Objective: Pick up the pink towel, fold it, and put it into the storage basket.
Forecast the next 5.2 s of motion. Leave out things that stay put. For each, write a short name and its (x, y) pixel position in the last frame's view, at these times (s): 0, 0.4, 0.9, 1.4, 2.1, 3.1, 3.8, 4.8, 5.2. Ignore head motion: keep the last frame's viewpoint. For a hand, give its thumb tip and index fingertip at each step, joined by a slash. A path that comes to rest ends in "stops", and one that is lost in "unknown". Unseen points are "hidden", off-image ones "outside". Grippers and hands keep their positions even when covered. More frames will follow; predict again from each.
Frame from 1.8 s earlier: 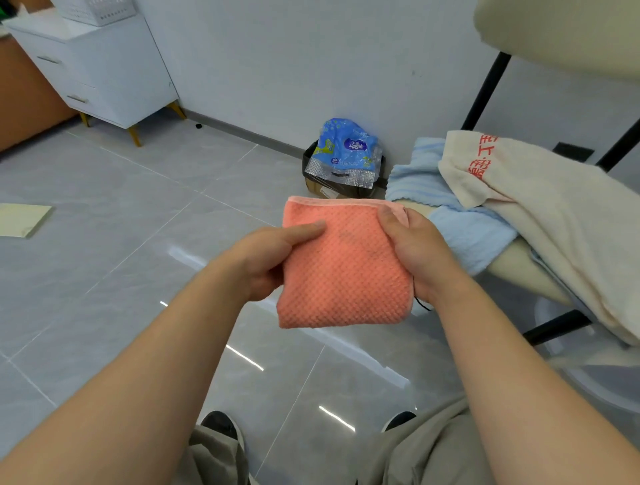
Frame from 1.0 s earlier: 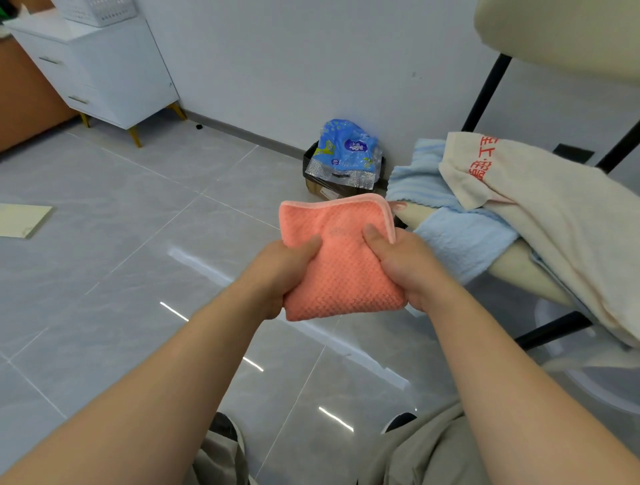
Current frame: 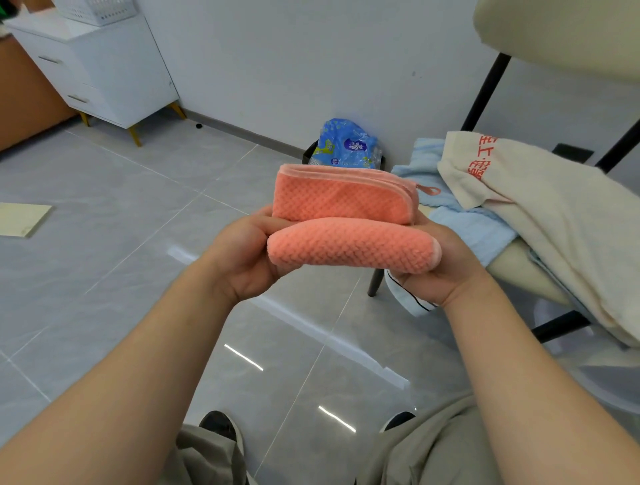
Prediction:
pink towel: (348, 220) (345, 225) (323, 264) (309, 279) outside outside outside outside outside
left hand: (301, 238)/(316, 210) (291, 217)/(293, 194) (294, 248)/(296, 231) (279, 265)/(286, 257) outside outside outside outside outside
right hand: (385, 228)/(381, 192) (404, 205)/(382, 204) (355, 252)/(350, 240) (325, 257)/(329, 254) outside outside outside outside outside

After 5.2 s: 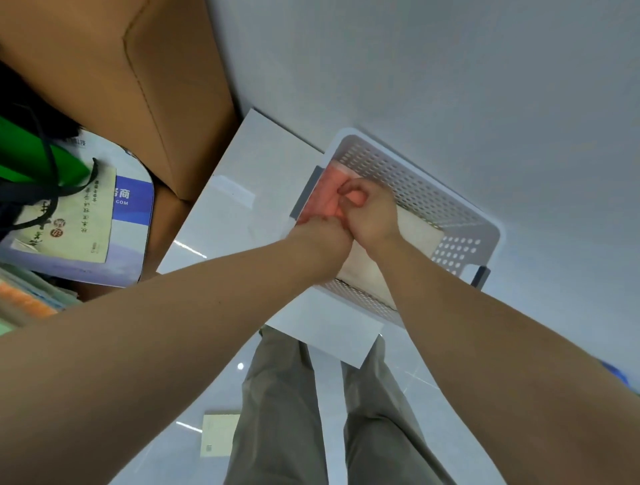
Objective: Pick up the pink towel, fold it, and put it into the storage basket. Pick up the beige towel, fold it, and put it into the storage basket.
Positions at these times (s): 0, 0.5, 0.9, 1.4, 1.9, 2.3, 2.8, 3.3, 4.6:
pink towel: (326, 198) (319, 216) (315, 216) (321, 209) (341, 203) (341, 203) (341, 203) hidden hidden
left hand: (324, 248)/(334, 227) (337, 280)/(323, 244) (324, 275)/(323, 256) (338, 268)/(324, 259) (356, 309)/(350, 314) (586, 376)/(597, 390) outside outside outside
right hand: (341, 200)/(336, 193) (354, 212)/(341, 188) (348, 213)/(329, 169) (357, 207)/(331, 169) (443, 269)/(419, 224) outside outside outside outside

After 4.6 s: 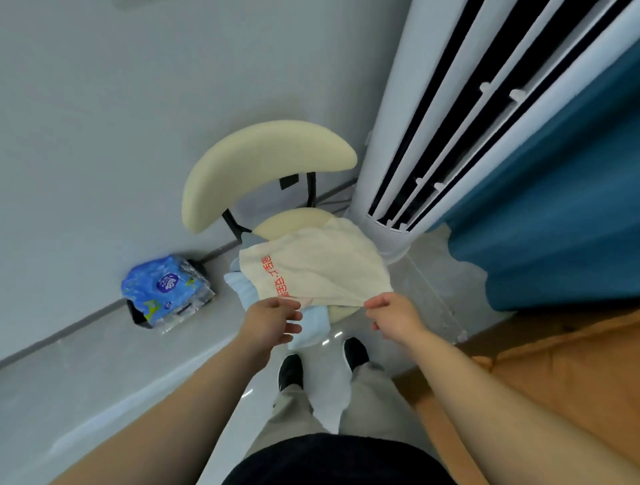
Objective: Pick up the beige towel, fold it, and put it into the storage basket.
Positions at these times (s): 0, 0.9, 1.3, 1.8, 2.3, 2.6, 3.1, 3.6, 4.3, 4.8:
beige towel with red lettering: (318, 263) (319, 267) (324, 266) (345, 256) (346, 264) (343, 262) (343, 255) (312, 242) (248, 380) (274, 421)
second beige towel with red lettering: hidden hidden hidden (367, 289) (364, 285) (362, 289) (334, 291) stops
left hand: (292, 308)/(298, 308) (336, 326)/(338, 320) (352, 331)/(351, 325) (372, 339)/(371, 332) (367, 327)/(362, 314) (360, 304)/(348, 285) (343, 284)/(334, 261) (345, 291)/(315, 281) outside (297, 474)/(285, 469)
right hand: (371, 315)/(365, 308) (369, 305)/(369, 297) (376, 297)/(375, 294) (397, 251)/(392, 246) (380, 266)/(379, 265) (374, 275)/(373, 273) (353, 281)/(356, 273) (379, 241)/(366, 240) (354, 394)/(346, 407) (277, 416)/(267, 433)

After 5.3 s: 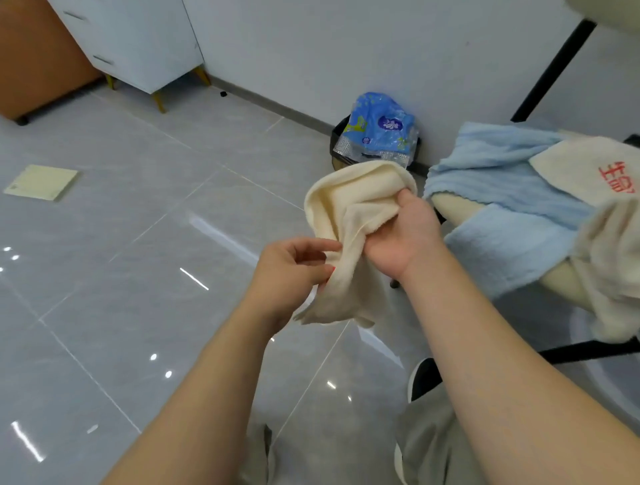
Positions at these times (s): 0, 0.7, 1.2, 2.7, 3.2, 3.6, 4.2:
beige towel with red lettering: (350, 235) (352, 234) (347, 239) (296, 277) (290, 280) (325, 302) (291, 324)
left hand: (332, 273)/(341, 250) (358, 281)/(348, 236) (308, 261)/(326, 219) (234, 214)/(247, 208) (238, 239)/(235, 252) (273, 289)/(276, 288) (298, 282)/(286, 273)
right hand: (392, 185)/(363, 182) (389, 192)/(365, 190) (391, 195)/(376, 189) (339, 308)/(339, 298) (385, 258)/(381, 254) (416, 238)/(422, 242) (296, 285)/(303, 285)

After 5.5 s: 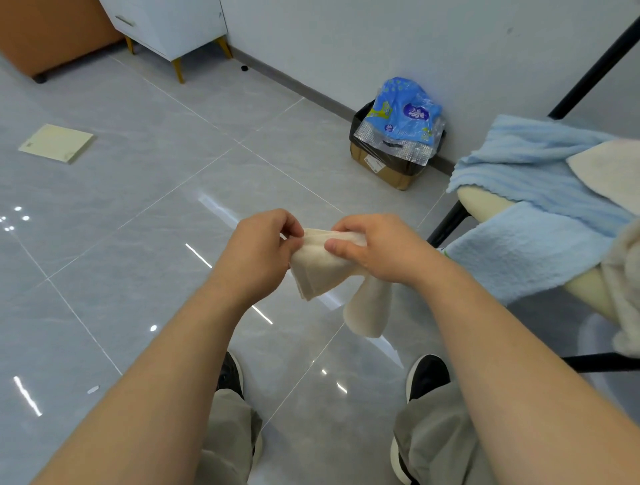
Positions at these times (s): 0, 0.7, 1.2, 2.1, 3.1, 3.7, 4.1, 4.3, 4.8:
beige towel with red lettering: (345, 273) (345, 280) (327, 282) (331, 292) (333, 281) (328, 287) (343, 276) (341, 266) (336, 278)
left hand: (296, 237)/(300, 236) (311, 240)/(303, 240) (301, 241)/(299, 217) (333, 250)/(310, 239) (324, 244)/(326, 237) (328, 261)/(329, 245) (325, 251)/(312, 270) (325, 237)/(308, 266) (294, 297)/(264, 298)
right hand: (328, 240)/(331, 237) (332, 235)/(337, 244) (331, 254)/(333, 245) (321, 252)/(328, 249) (330, 236)/(336, 224) (335, 238)/(333, 233) (371, 200)/(370, 195) (386, 191)/(386, 186) (414, 192)/(415, 191)

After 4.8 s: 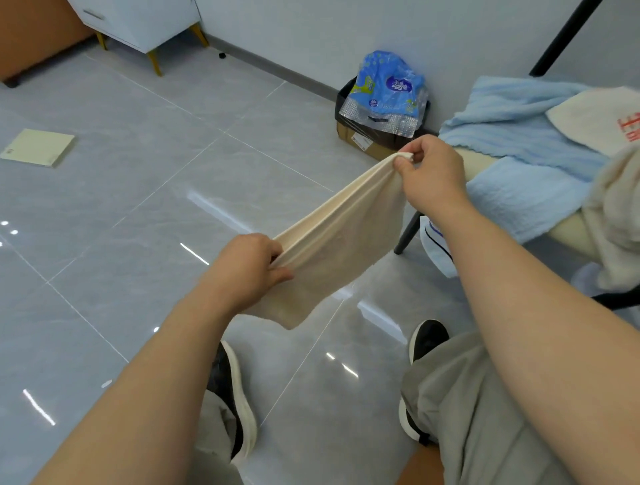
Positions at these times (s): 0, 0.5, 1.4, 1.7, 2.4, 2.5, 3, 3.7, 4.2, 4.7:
beige towel with red lettering: (332, 245) (305, 236) (297, 236) (303, 262) (317, 289) (316, 281) (314, 293) (291, 268) (306, 258) (301, 264)
left hand: (293, 266)/(265, 269) (215, 222)/(209, 234) (200, 196)/(207, 223) (214, 247)/(220, 251) (254, 269)/(245, 274) (277, 274)/(249, 277) (262, 269)/(268, 263) (303, 223)/(286, 201) (306, 227)/(294, 204) (314, 222)/(295, 200)
right hand: (400, 155)/(401, 154) (412, 157)/(409, 153) (396, 183)/(391, 188) (395, 227)/(396, 235) (372, 239)/(382, 243) (346, 246)/(376, 242) (335, 293)/(358, 252) (308, 231)/(307, 220) (305, 228)/(310, 199) (310, 225)/(305, 203)

